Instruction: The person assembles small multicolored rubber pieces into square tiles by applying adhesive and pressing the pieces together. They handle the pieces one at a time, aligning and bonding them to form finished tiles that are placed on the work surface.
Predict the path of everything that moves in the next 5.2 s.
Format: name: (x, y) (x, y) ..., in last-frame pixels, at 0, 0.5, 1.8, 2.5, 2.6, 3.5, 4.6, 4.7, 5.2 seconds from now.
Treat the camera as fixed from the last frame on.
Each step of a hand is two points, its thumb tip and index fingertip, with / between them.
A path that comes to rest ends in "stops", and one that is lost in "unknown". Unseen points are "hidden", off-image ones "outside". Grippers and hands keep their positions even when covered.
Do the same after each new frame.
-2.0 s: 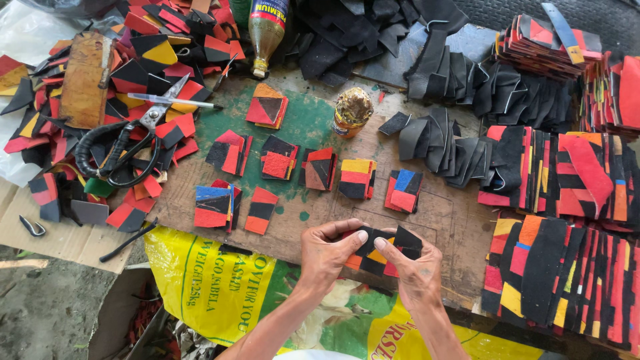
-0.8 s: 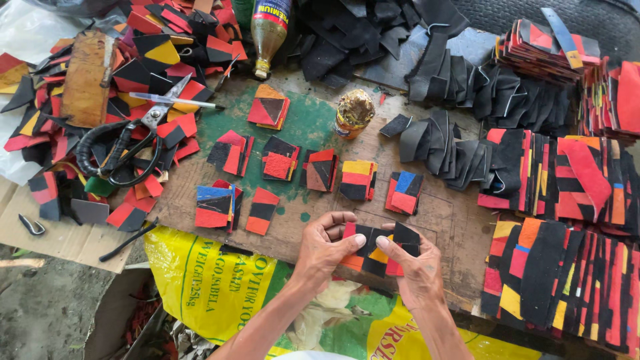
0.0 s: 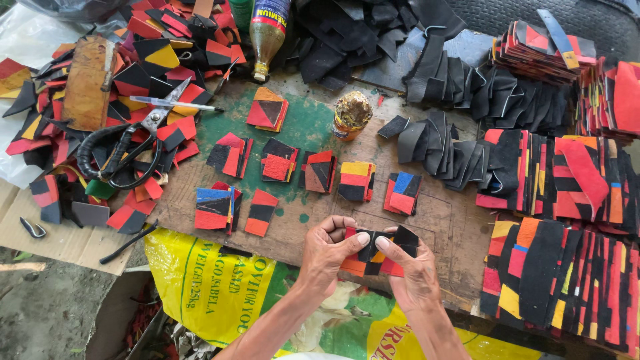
black, red and yellow rubber patchwork strip: (382, 252) (380, 256) (377, 249) (401, 237) (402, 235) (409, 233) (398, 238) (395, 238) (388, 247)
red rubber piece with black band: (261, 213) (261, 213) (261, 213) (261, 201) (261, 200) (356, 222) (327, 217) stops
left hand: (364, 237)/(355, 225) (364, 238)/(356, 220) (358, 235)/(347, 204) (273, 211)/(258, 191) (267, 216)/(250, 199) (356, 232)/(354, 206) (369, 229)/(357, 200) (376, 226)/(370, 199) (370, 229)/(370, 211)
right hand: (385, 245)/(391, 231) (385, 249)/(388, 230) (381, 245)/(398, 208) (398, 243)/(403, 229) (399, 243)/(402, 228) (401, 244)/(405, 229) (393, 252)/(397, 233) (394, 253)/(396, 234) (385, 243)/(395, 225)

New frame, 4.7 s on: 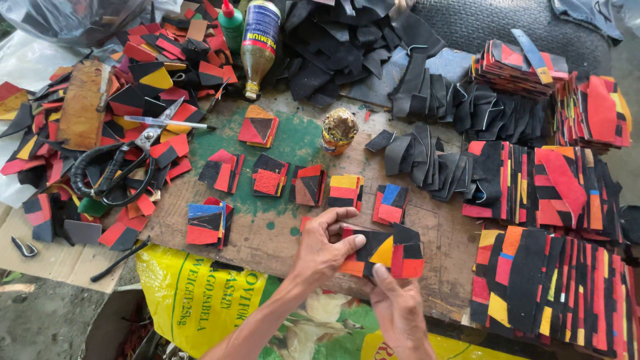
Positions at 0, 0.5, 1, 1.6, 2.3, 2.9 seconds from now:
black, red and yellow rubber patchwork strip: (384, 251) (378, 260) (386, 266) (406, 262) (385, 271) (387, 266)
small crimson and black rubber piece: hidden hidden (357, 245) (347, 231) (359, 236) (370, 240)
left hand: (365, 239)/(359, 213) (360, 243)/(360, 224) (371, 245)/(365, 234) (360, 250)/(357, 233) (386, 279)/(378, 262) (375, 274)/(368, 267)
right hand: (383, 266)/(385, 247) (375, 257)/(384, 238) (385, 264)/(394, 254) (394, 264)/(424, 224) (391, 262)/(391, 243) (393, 253)/(397, 237)

